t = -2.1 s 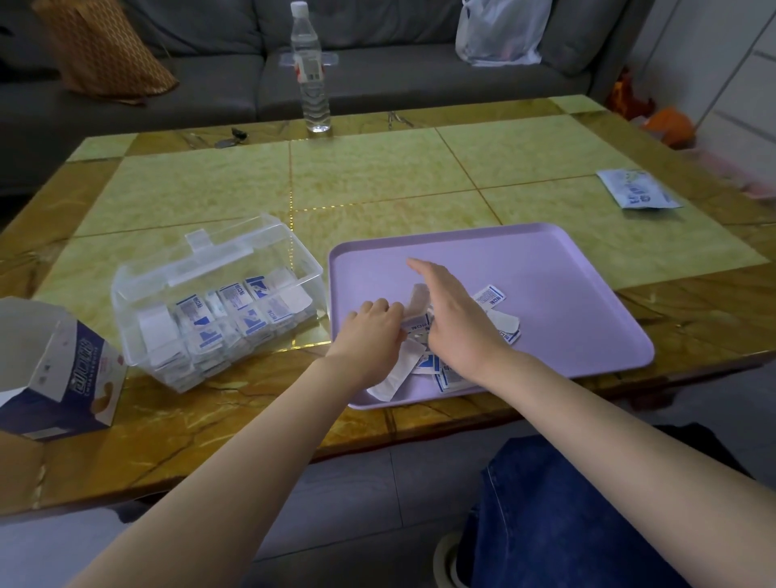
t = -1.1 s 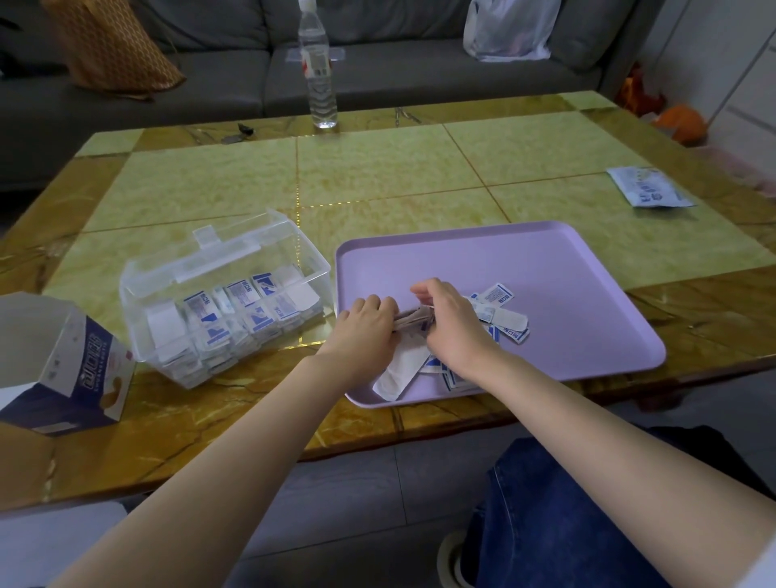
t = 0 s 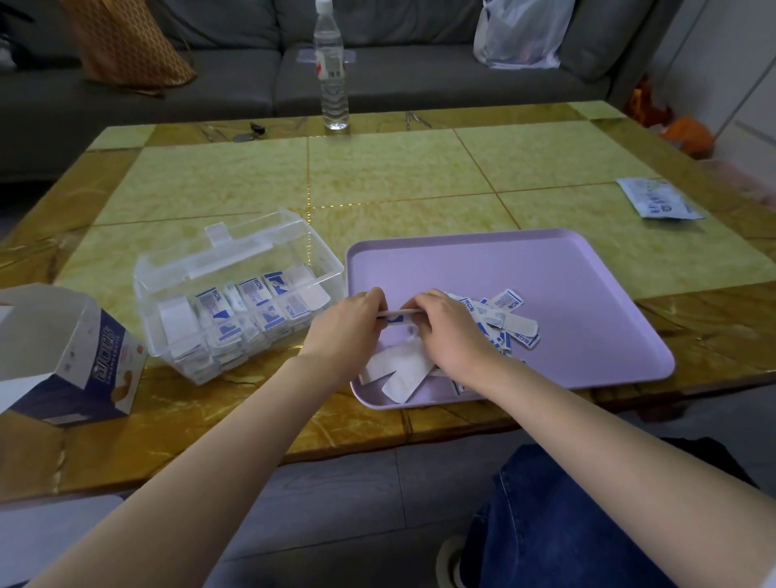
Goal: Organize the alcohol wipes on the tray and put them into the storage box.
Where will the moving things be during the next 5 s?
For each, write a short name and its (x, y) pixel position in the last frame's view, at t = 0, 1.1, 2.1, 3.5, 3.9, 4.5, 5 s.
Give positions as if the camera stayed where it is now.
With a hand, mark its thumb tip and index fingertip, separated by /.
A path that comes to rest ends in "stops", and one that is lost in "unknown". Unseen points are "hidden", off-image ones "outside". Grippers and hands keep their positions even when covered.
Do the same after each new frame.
stack of blue-white alcohol wipes: (400, 314) (221, 261) (206, 312) stops
left hand: (384, 311)/(381, 312) (165, 278)/(164, 246) (161, 321)/(152, 279) (153, 339)/(165, 315) (150, 341)/(165, 315) (329, 322)/(342, 302) (425, 374)/(390, 331)
right hand: (420, 315)/(404, 315) (239, 254)/(250, 273) (214, 291)/(230, 297) (255, 266)/(255, 288) (256, 261)/(268, 289) (407, 272)/(407, 267) (448, 333)/(479, 298)

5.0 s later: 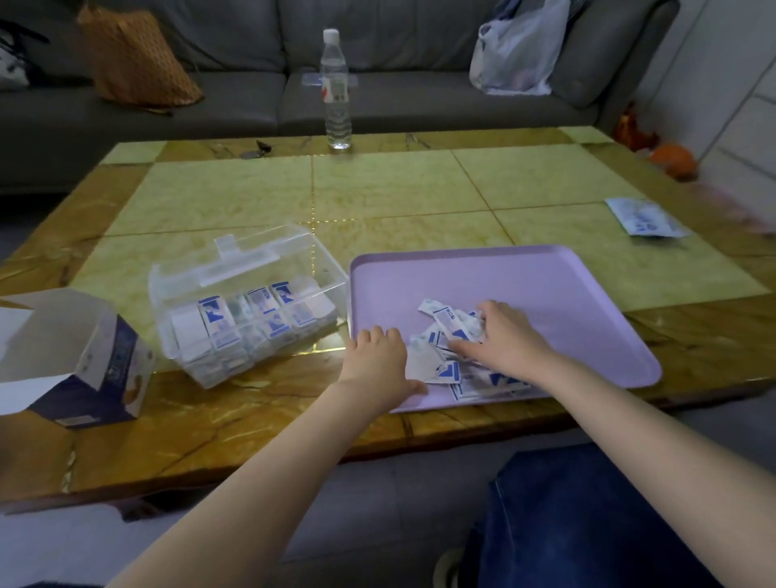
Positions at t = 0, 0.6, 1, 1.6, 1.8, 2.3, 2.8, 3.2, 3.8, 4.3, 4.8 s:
stack of blue-white alcohol wipes: (452, 321) (446, 317) (452, 313) (427, 306) (424, 327) (430, 325) (427, 327) (424, 323) (419, 317) (413, 315) (409, 317)
left hand: (425, 379)/(391, 339) (421, 376)/(395, 353) (413, 364)/(391, 342) (420, 310)/(416, 283) (410, 327)/(405, 320) (418, 327)/(414, 309) (411, 327)/(412, 312) (401, 328)/(399, 319) (405, 315)/(398, 311) (383, 324)/(398, 297) (385, 315)/(389, 300)
right hand: (447, 341)/(475, 308) (447, 346)/(461, 333) (450, 340)/(467, 331) (435, 312)/(426, 300) (434, 332)/(425, 310) (446, 331)/(428, 317) (433, 321)/(426, 312) (444, 297)/(443, 300) (430, 320)/(418, 319) (425, 312)/(408, 308) (429, 317)/(411, 309)

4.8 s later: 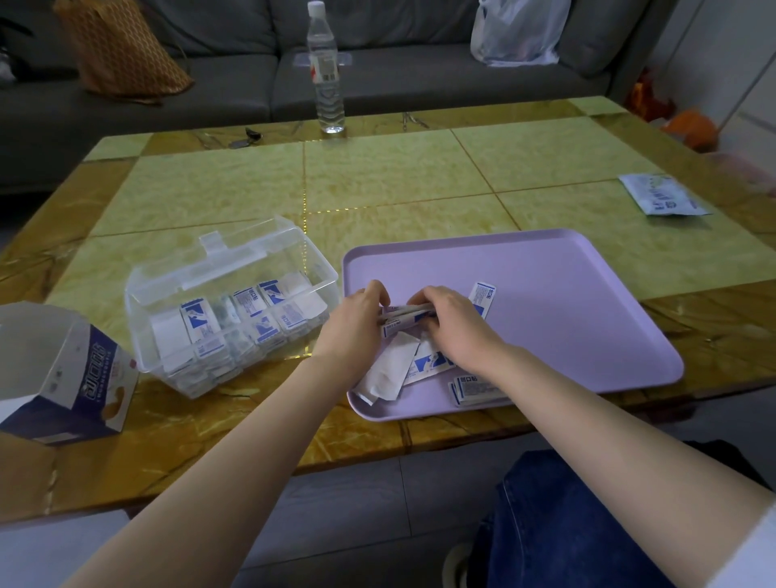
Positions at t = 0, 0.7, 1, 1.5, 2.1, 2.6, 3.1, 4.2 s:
stack of blue-white alcohol wipes: (406, 315) (407, 317) (409, 318) (411, 317) (344, 280) (308, 294) (214, 265) (238, 307)
left hand: (380, 314)/(384, 298) (382, 320)/(387, 300) (379, 330)/(387, 311) (374, 334)/(386, 316) (300, 272)/(309, 271) (265, 292)/(279, 279) (168, 280)/(170, 248) (148, 331)/(139, 303)
right hand: (428, 314)/(409, 306) (418, 310)/(405, 306) (431, 310)/(411, 316) (422, 311)/(408, 317) (361, 284)/(353, 255) (320, 303)/(300, 289) (219, 269)/(224, 275) (245, 305)/(245, 303)

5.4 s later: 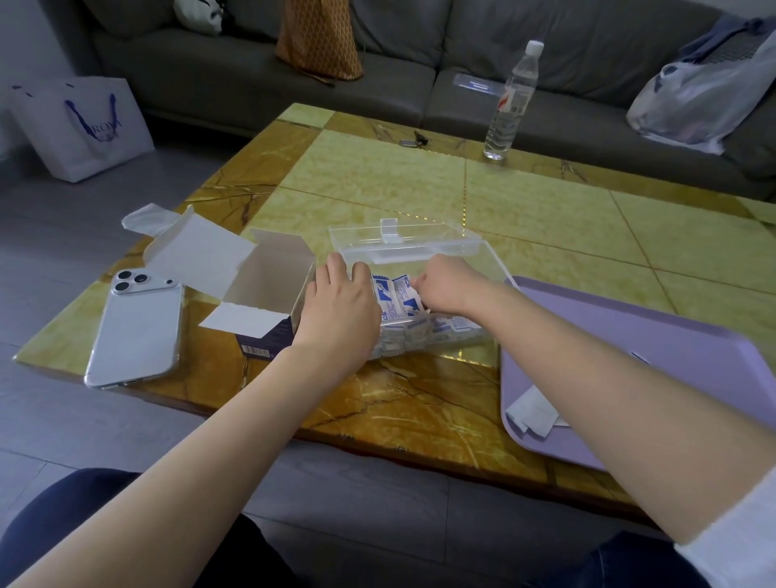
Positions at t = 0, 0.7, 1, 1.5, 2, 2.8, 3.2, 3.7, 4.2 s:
stack of blue-white alcohol wipes: hidden (561, 404) (562, 399) (566, 402) (566, 370) (572, 382) (570, 384) (562, 386) (561, 381)
left hand: (366, 289)/(361, 262) (552, 366)/(543, 348) (560, 416)/(521, 362) (558, 415)/(531, 392) (540, 366)/(524, 366) (540, 364)/(562, 365) (556, 380)/(555, 365) (548, 375)/(546, 356) (522, 376)/(530, 367)
right hand: (426, 283)/(429, 300) (626, 361)/(660, 356) (601, 372)/(655, 358) (618, 385)/(636, 383) (608, 406)/(612, 390) (583, 387)/(576, 380) (569, 387)/(569, 350) (572, 387)/(549, 369) (578, 387)/(557, 376)

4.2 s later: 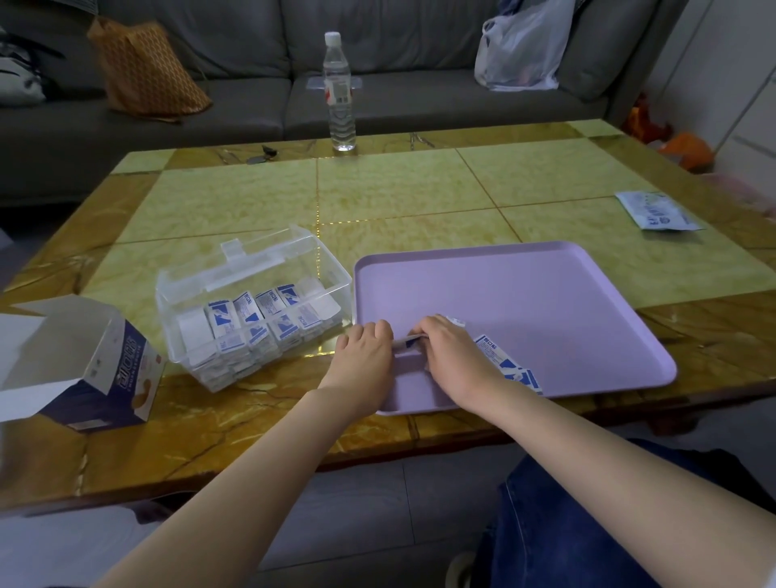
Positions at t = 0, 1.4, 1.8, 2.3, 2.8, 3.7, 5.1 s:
stack of blue-white alcohol wipes: (409, 341) (267, 281) (263, 301) (265, 303) stops
stack of blue-white alcohol wipes: (518, 381) (518, 381) (518, 381) (518, 381) (518, 381) (489, 380) (440, 352)
left hand: (377, 349)/(385, 337) (224, 319)/(230, 324) (213, 322)/(229, 320) (212, 325)/(225, 321) (246, 308)/(260, 282) (450, 359)/(424, 343) (440, 356)/(422, 326)
right hand: (428, 340)/(411, 337) (288, 279)/(288, 283) (283, 302)/(286, 296) (279, 288)/(284, 298) (293, 252)/(292, 235) (492, 390)/(495, 356) (440, 377)/(438, 342)

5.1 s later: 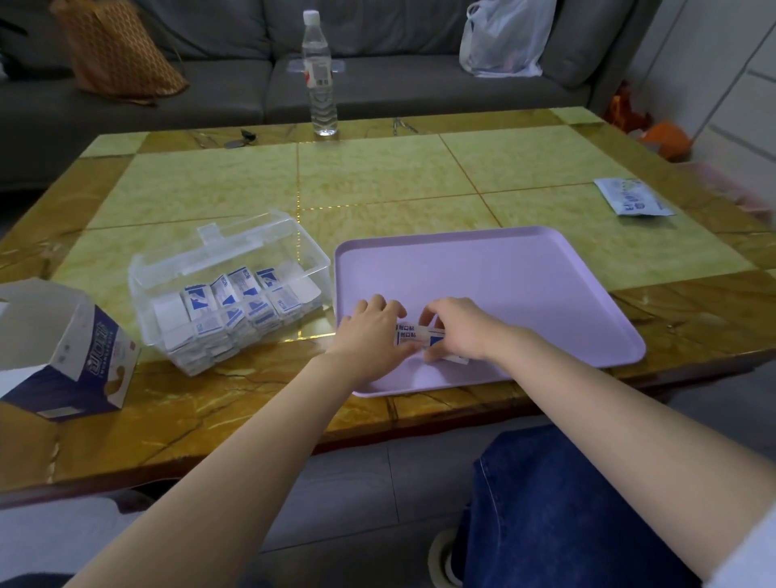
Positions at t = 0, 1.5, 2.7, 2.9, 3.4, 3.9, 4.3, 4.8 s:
stack of blue-white alcohol wipes: (420, 336) (401, 322) (250, 250) (259, 268) (269, 279) (270, 281) (277, 282) hidden
left hand: (420, 339)/(402, 310) (375, 330)/(380, 320) (218, 301)/(219, 301) (213, 302)/(218, 302) (210, 298)/(219, 299) (210, 300)/(219, 301) (156, 289)/(170, 263) (144, 312)/(138, 275)
right hand: (420, 360)/(418, 325) (418, 327)/(401, 320) (276, 248)/(286, 261) (285, 264)/(284, 266) (287, 277)/(289, 274) (291, 267)/(286, 273) (279, 254)/(285, 269) (250, 275)/(249, 284)

